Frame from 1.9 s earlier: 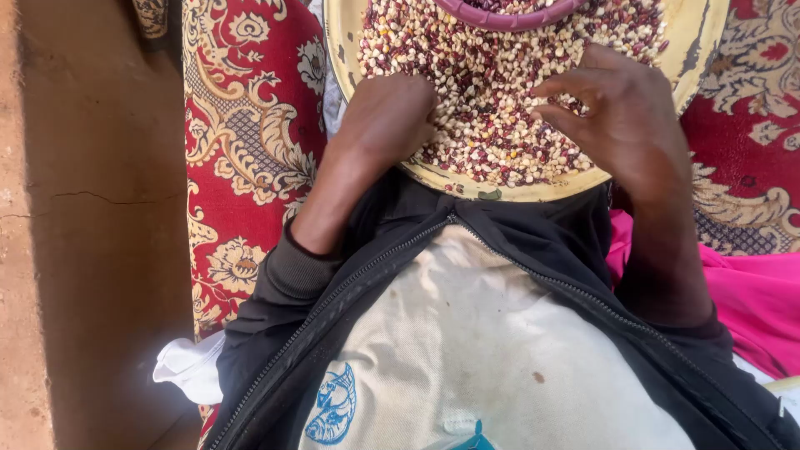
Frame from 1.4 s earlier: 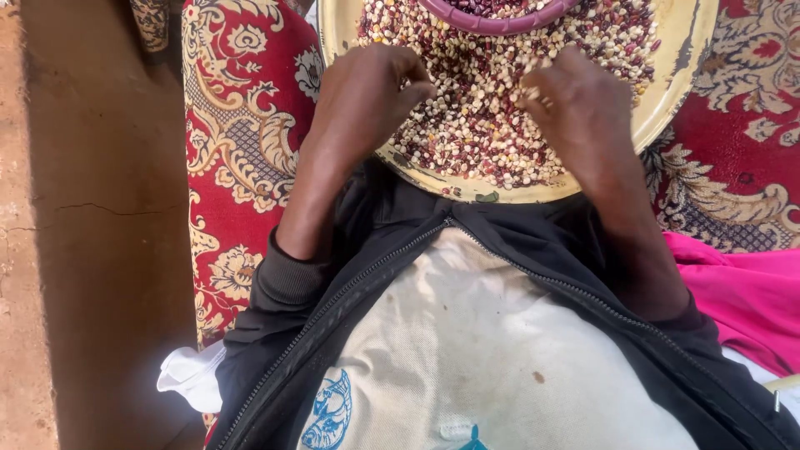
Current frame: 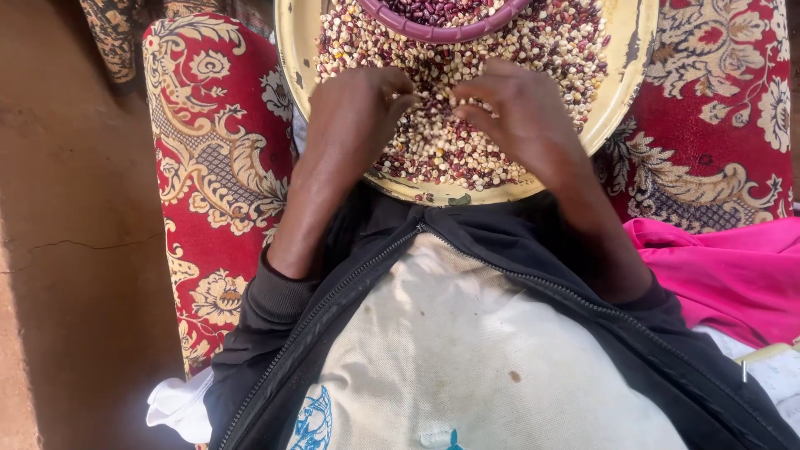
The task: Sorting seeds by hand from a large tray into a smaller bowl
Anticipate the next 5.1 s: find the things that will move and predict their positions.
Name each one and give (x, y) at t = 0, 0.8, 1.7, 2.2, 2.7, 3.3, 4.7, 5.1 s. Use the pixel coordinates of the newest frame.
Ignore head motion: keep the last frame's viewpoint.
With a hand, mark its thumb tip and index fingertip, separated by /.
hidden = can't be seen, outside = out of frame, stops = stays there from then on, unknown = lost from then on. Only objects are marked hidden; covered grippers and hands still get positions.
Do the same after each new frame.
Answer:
left hand: (417, 98)/(416, 96) (391, 83)/(378, 98) (435, 116)/(425, 126) (455, 143)/(448, 149) (432, 80)/(427, 95) (364, 26)/(380, 64) (380, 43)/(388, 59) (426, 112)/(424, 119)
right hand: (455, 110)/(453, 98) (445, 115)/(432, 96) (517, 127)/(520, 122) (531, 89)/(542, 93) (550, 46)/(533, 72) (501, 71)/(507, 57) (467, 79)/(465, 84) (546, 44)/(545, 48)

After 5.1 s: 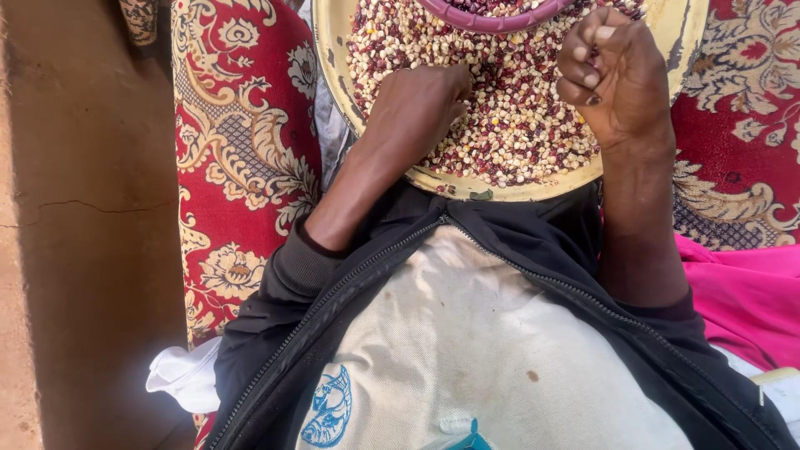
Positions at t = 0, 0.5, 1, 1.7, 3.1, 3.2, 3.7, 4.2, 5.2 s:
left hand: (458, 100)/(457, 107) (457, 99)/(453, 101) (424, 10)/(422, 42) (469, 75)/(467, 79) outside outside (372, 39)/(369, 38) (432, 69)/(438, 62) (443, 107)/(447, 109)
right hand: (596, 37)/(594, 42) (540, 61)/(527, 76) (470, 95)/(477, 87) (600, 41)/(598, 43) (625, 25)/(602, 19) (579, 69)/(559, 65) (442, 117)/(414, 82) (589, 65)/(621, 32) (523, 121)/(512, 100)

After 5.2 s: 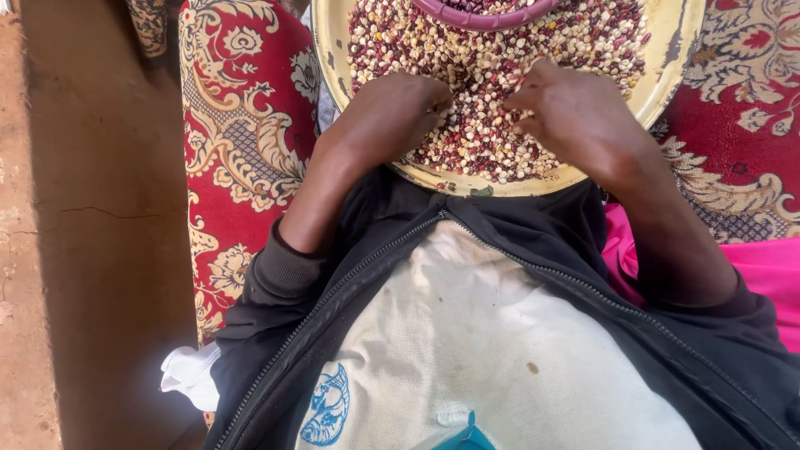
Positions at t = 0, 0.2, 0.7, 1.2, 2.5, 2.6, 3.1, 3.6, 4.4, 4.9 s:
left hand: (437, 114)/(442, 116) (424, 106)/(430, 109) (482, 113)/(470, 115) (484, 136)/(481, 128) (477, 110)/(472, 104) (480, 114)/(475, 109) (488, 104)/(477, 111) (477, 97)/(467, 95) (490, 106)/(481, 105) (447, 53)/(468, 52)
right hand: (517, 125)/(506, 105) (542, 102)/(526, 79) (495, 155)/(509, 131) (540, 103)/(536, 90) (547, 90)/(535, 89) (553, 86)/(531, 90) (525, 95)/(521, 100) (496, 123)/(494, 114) (523, 85)/(521, 91) (497, 100)/(503, 103)

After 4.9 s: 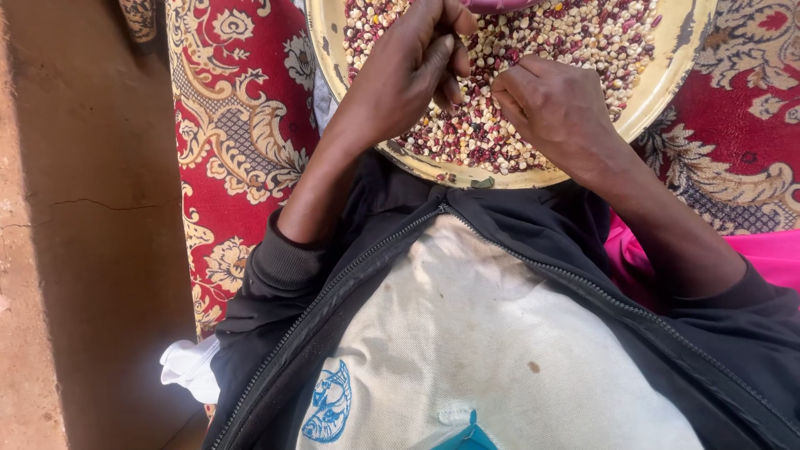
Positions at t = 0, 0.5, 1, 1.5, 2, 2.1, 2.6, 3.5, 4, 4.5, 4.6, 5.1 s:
handful of dark red beans: hidden (574, 115) hidden hidden hidden hidden hidden hidden hidden (554, 123) (555, 121) (558, 113)
left hand: (445, 39)/(467, 39) (488, 100)/(475, 94) (475, 90)/(477, 91) (464, 58)/(479, 66) (469, 78)/(468, 91) (460, 71)/(458, 84) (427, 107)/(439, 104) (452, 37)/(433, 58) (455, 91)/(447, 91) (441, 98)/(441, 97) (444, 97)/(443, 93) (416, 20)/(427, 41)
right hand: (498, 89)/(504, 92) (554, 71)/(546, 64) (511, 106)/(510, 103) (503, 109)/(507, 111) (505, 110)/(505, 108) (498, 116)/(494, 109) (495, 112)/(498, 110) (481, 106)/(482, 102) (480, 111)/(485, 110) (519, 66)/(512, 75) (514, 69)/(502, 81) (462, 100)/(464, 92)

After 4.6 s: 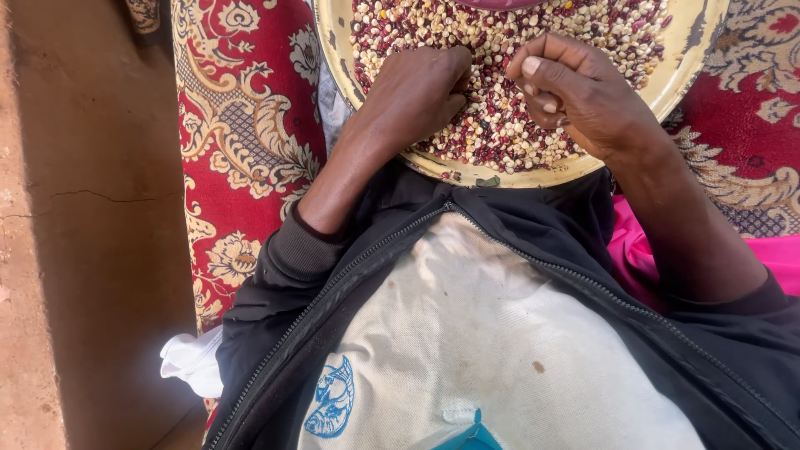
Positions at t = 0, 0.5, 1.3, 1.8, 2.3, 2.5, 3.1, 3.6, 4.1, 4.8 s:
handful of dark red beans: (564, 120) (567, 112) (573, 99) hidden hidden hidden hidden hidden (612, 85) hidden
left hand: (452, 94)/(451, 89) (427, 14)/(438, 36) (473, 93)/(479, 91) (492, 89)/(481, 106) (517, 88)/(495, 86) (506, 40)/(492, 56) (504, 65)/(497, 72) (514, 57)/(506, 61) outside/(471, 18) (456, 71)/(454, 66)
right hand: (524, 67)/(511, 78) (470, 97)/(472, 89) (550, 47)/(542, 50) (540, 36)/(522, 54) (542, 103)/(539, 97) (527, 104)/(529, 88) (577, 44)/(569, 51) (545, 40)/(555, 52) (580, 10)/(578, 32) (510, 44)/(510, 40)

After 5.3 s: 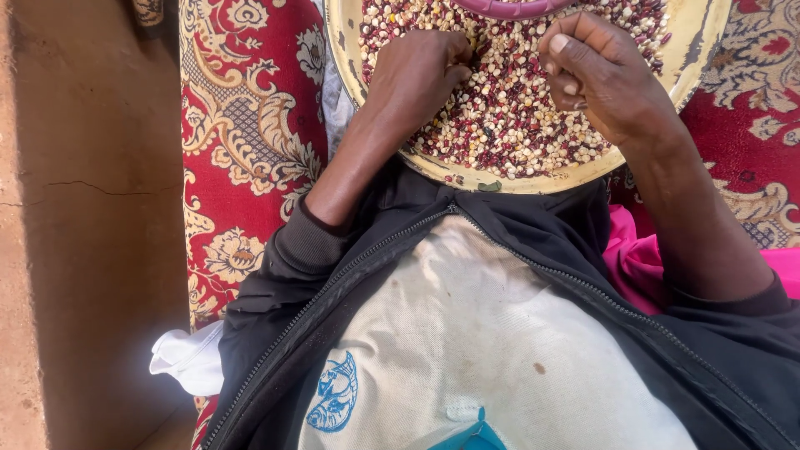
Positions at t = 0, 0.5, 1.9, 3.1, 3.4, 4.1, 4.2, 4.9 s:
left hand: (464, 68)/(467, 63) (449, 28)/(436, 43) (434, 31)/(413, 48) (448, 95)/(446, 98) (460, 81)/(445, 85) (484, 45)/(462, 62) (483, 58)/(458, 68) (467, 152)/(462, 140)
right hand: (553, 42)/(545, 52) (513, 63)/(507, 67) (531, 90)/(533, 83) (542, 71)/(545, 80) (510, 87)/(506, 99) (490, 110)/(496, 105) (497, 109)/(501, 107) (533, 74)/(521, 100)

